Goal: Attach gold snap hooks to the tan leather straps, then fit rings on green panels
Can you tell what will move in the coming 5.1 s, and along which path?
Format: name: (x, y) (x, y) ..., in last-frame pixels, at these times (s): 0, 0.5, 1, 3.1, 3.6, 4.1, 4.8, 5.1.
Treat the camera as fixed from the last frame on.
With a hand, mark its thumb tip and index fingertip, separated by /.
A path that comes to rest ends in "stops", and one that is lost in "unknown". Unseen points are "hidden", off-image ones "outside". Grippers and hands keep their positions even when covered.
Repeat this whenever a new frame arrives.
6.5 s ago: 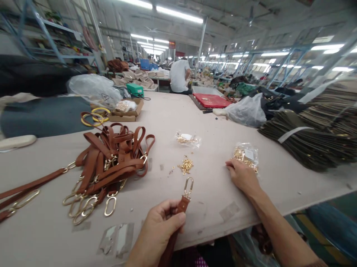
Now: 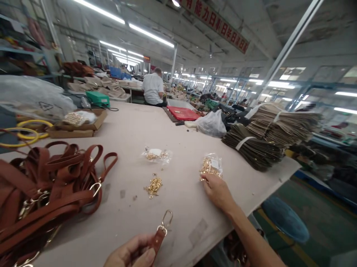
right hand: (207, 181)/(201, 176) (202, 177)/(197, 176) (188, 246)/(188, 245) unknown

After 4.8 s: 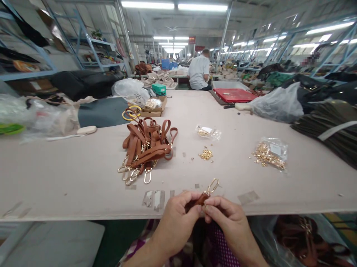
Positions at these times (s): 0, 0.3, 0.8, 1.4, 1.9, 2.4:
tan leather strap with gold snap hook: (199, 202) (200, 203) (211, 210) (201, 187) stops
left hand: (205, 207)/(213, 203) (203, 207)/(212, 205) (205, 216)/(216, 212) (202, 191)/(203, 179) (203, 190)/(206, 191) (204, 189)/(207, 192)
right hand: (206, 206)/(205, 210) (207, 211)/(206, 215) (214, 213)/(219, 212) (255, 158)/(252, 154) (251, 156)/(249, 155) (215, 195)/(215, 196)

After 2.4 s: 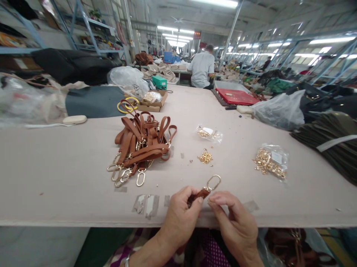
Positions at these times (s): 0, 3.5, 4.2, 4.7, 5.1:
tan leather strap with gold snap hook: hidden (214, 205) (224, 214) (235, 212) (210, 180)
left hand: (203, 198)/(206, 201) (201, 219)/(204, 201) (211, 237)/(224, 233) (213, 231)/(227, 217) (204, 193)/(203, 186)
right hand: (215, 206)/(215, 208) (223, 229)/(219, 227) (217, 239)/(213, 239) (217, 226)/(220, 228) (260, 170)/(256, 166)

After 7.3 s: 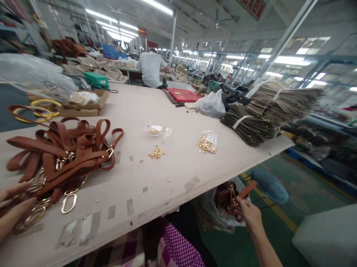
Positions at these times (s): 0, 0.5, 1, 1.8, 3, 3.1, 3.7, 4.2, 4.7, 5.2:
tan leather strap with gold snap hook: hidden (47, 183) (69, 183) (112, 184) (134, 174) (138, 174) (147, 178) (154, 168) (152, 168) (146, 171)
right hand: (237, 194)/(235, 201) (201, 180)/(199, 174) (156, 167)/(152, 161) (161, 165)/(160, 165) (140, 191)/(141, 192) (135, 195)/(136, 197) (142, 197)/(146, 198) (172, 170)/(173, 169) (197, 144)/(193, 142) (185, 149)/(186, 148)

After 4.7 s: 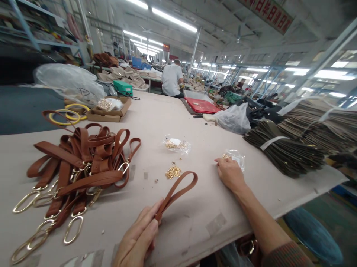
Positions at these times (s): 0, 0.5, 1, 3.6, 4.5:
tan leather strap with gold snap hook: (172, 196) (166, 199) (176, 200) hidden hidden
tan leather strap with gold snap hook: (94, 180) (94, 180) (94, 180) (37, 257) outside
left hand: (159, 217)/(162, 205) (165, 224)/(168, 205) (167, 226)/(171, 219) (60, 228)/(84, 200) outside/(149, 244)
right hand: (221, 166)/(216, 162) (208, 172)/(209, 169) (174, 223)/(173, 221) (167, 198)/(165, 187) (157, 265)/(157, 262)

